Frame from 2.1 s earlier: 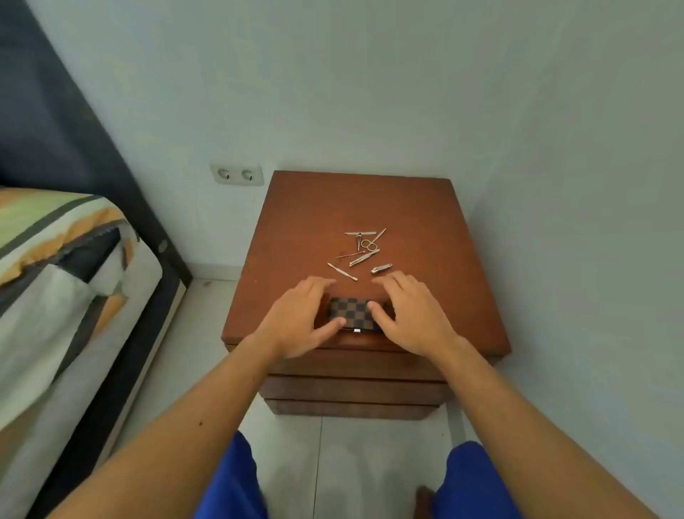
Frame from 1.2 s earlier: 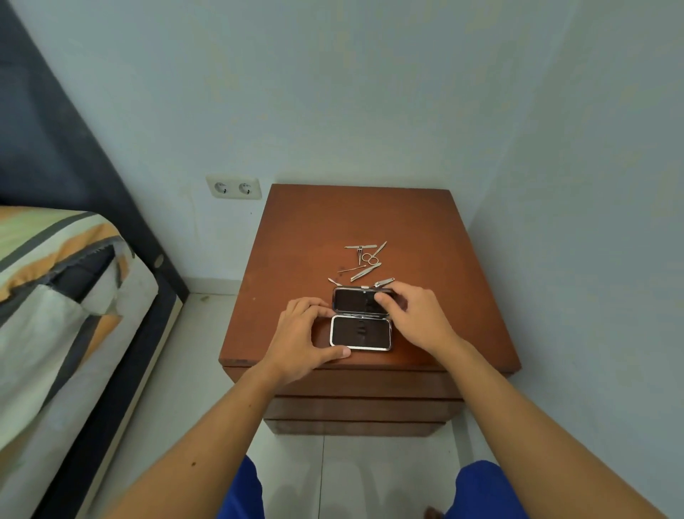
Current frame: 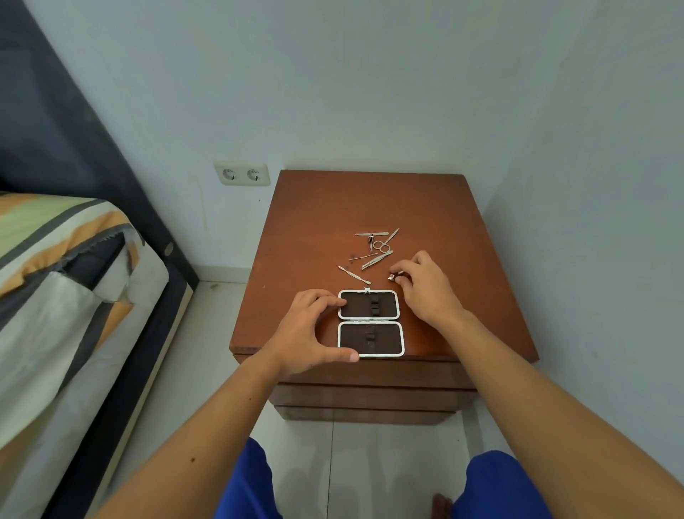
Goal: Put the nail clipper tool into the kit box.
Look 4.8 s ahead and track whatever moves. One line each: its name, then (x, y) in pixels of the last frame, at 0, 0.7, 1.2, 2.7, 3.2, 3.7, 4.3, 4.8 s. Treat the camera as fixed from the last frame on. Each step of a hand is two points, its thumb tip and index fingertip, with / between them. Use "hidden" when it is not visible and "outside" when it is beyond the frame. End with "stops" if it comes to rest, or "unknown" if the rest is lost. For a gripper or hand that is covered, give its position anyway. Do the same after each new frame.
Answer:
silver nail clipper: (395, 275) (396, 297) (420, 327) (388, 323) (389, 330) stops
silver nail clipper: (371, 244) (371, 244) (371, 244) (371, 244) (371, 244) (379, 258) (389, 278) (398, 312)
left hand: (360, 350)/(345, 299) (353, 347)/(341, 298) (338, 316)/(340, 298) (356, 347)/(346, 296) stops
right hand: (400, 277)/(391, 271) (394, 299)/(388, 290) (415, 335)/(413, 323) (386, 342)/(380, 308) (387, 292)/(384, 276) (363, 238)/(375, 234) (386, 280)/(388, 268) (397, 316)/(396, 302)

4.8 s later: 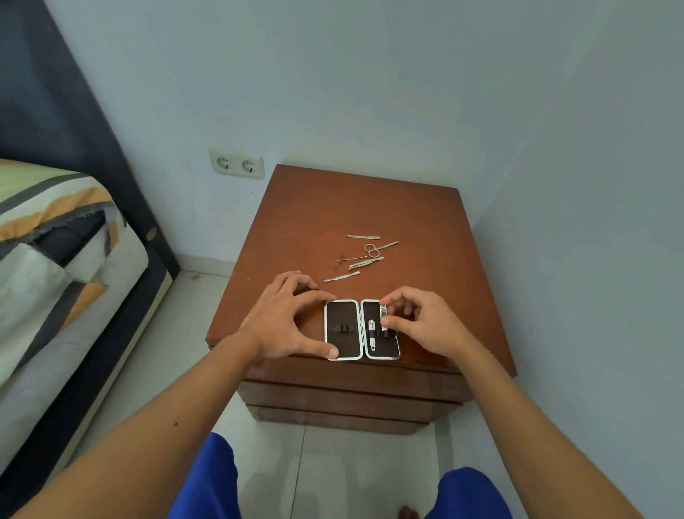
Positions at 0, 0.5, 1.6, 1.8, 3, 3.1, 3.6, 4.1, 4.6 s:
silver nail clipper: (384, 318) (388, 334) stops
small silver scissors: (379, 248) (379, 248) (381, 254) (384, 253) (378, 297) (378, 301) (379, 324) stops
right hand: (382, 322)/(382, 308) (383, 348)/(385, 320) (385, 252)/(385, 253) (388, 254)/(389, 257) (375, 303)/(377, 282) (375, 309)/(376, 286) (377, 349)/(373, 303) (381, 353)/(375, 311) (375, 266)/(371, 263)

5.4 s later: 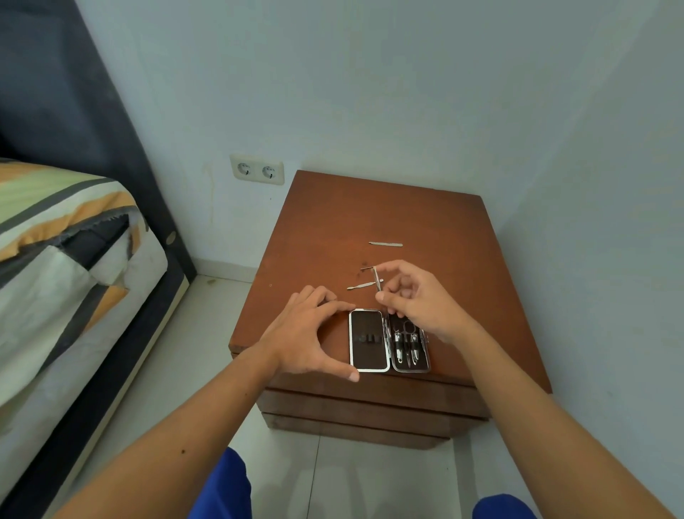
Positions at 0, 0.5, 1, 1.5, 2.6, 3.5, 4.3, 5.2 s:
silver tweezers: (378, 285) (372, 305) (370, 330) (370, 337) stops
double-ended cuticle pusher: (363, 285) (363, 285) (363, 285) (363, 285) (364, 286) (382, 296) (359, 314) (356, 337)
left hand: (359, 374)/(355, 304) (360, 375)/(356, 305) (361, 374)/(357, 306) (362, 374)/(355, 305) (361, 373)/(356, 306) (359, 356)/(355, 306) stops
right hand: (378, 296)/(373, 269) (368, 306)/(367, 283) (365, 331)/(362, 300) (372, 359)/(366, 316) (379, 280)/(375, 278) (378, 312)/(378, 283) (362, 321)/(356, 291) (356, 351)/(356, 316)

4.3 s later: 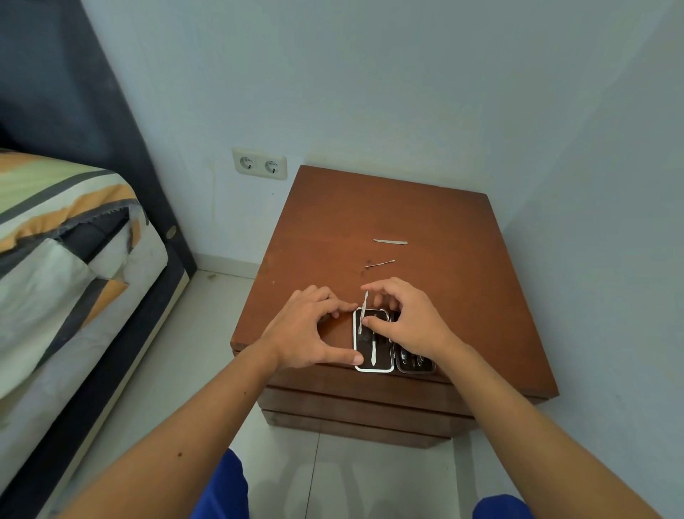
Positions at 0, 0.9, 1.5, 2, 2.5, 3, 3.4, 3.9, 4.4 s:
double-ended cuticle pusher: (363, 312) (360, 336) (360, 338) stops
thin metal ear pick: (381, 264) (381, 264) (381, 264) (381, 264) (373, 268) (379, 265) (384, 263) (375, 299) (368, 321)
right hand: (366, 319)/(361, 289) (360, 351)/(360, 315) (362, 357)/(358, 319) (371, 307)/(371, 291) (369, 268)/(370, 267) (379, 270)/(379, 273) (383, 260)/(380, 262) (375, 284)/(374, 280) (366, 302)/(364, 298)

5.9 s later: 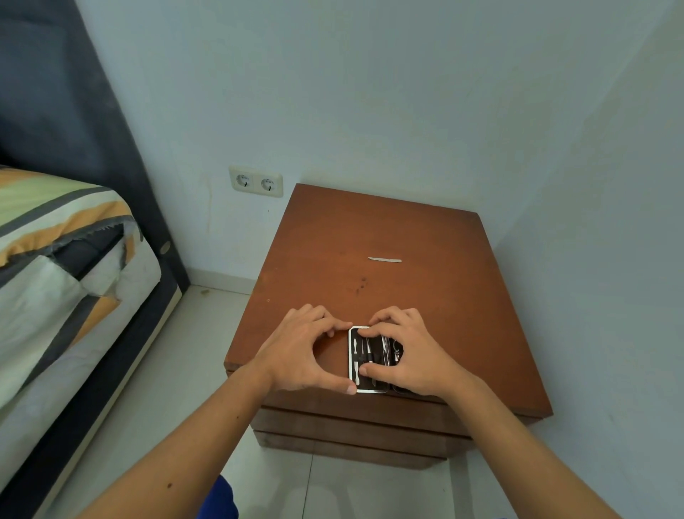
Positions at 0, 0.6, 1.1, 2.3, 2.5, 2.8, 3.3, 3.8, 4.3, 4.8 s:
flat metal nail file: (385, 260) (385, 260) (383, 260) (382, 329) (380, 335) (380, 350) (381, 357) (383, 362) (384, 364) (389, 352)
right hand: (360, 368)/(358, 331) (374, 307)/(375, 292) (383, 260)/(376, 259) (379, 318)/(379, 308) (375, 323)/(375, 312) (375, 338)/(374, 322) (374, 345)/(375, 322) (376, 375)/(375, 337) (376, 376)/(375, 336) (426, 365)/(421, 349)

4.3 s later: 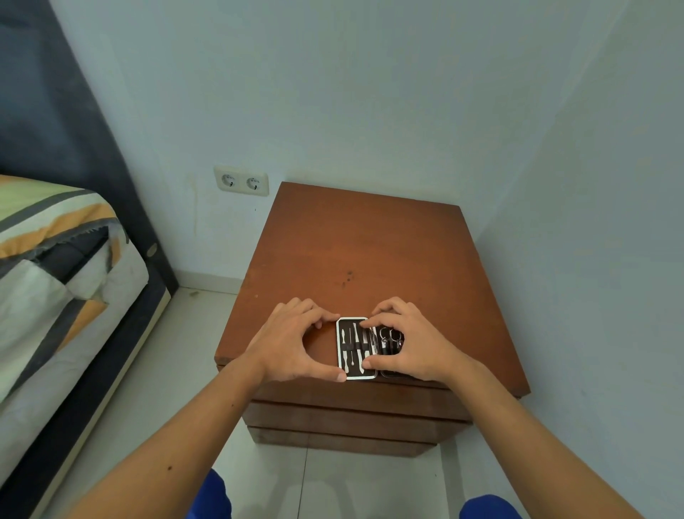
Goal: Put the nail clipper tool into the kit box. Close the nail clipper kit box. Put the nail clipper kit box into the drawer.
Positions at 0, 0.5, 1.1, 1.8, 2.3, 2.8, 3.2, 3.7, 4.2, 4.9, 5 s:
checkered manicure kit case: (375, 348) (374, 346) (376, 322) (374, 334) (367, 340) stops
brown wooden drawer: (363, 397) (363, 397) (363, 397) (363, 397) (363, 397) (363, 397) (363, 397) (364, 400) (366, 411) (367, 501) (367, 514)
left hand: (346, 375)/(340, 319) (347, 375)/(340, 318) (347, 363)/(342, 322) (348, 351)/(341, 322) (351, 351)/(346, 318) (351, 351)/(346, 318) (350, 351)/(337, 316) (273, 369)/(223, 324) (245, 394)/(222, 363) (216, 495)/(193, 454) (211, 508)/(190, 465)
right hand: (363, 364)/(361, 326) (410, 352)/(405, 337) (394, 294)/(383, 285) (382, 357)/(382, 316) (375, 360)/(374, 320) (373, 361)/(374, 320) (375, 363)/(388, 317) (457, 395)/(529, 365) (479, 420)/(503, 403) outside/(532, 489) outside/(535, 499)

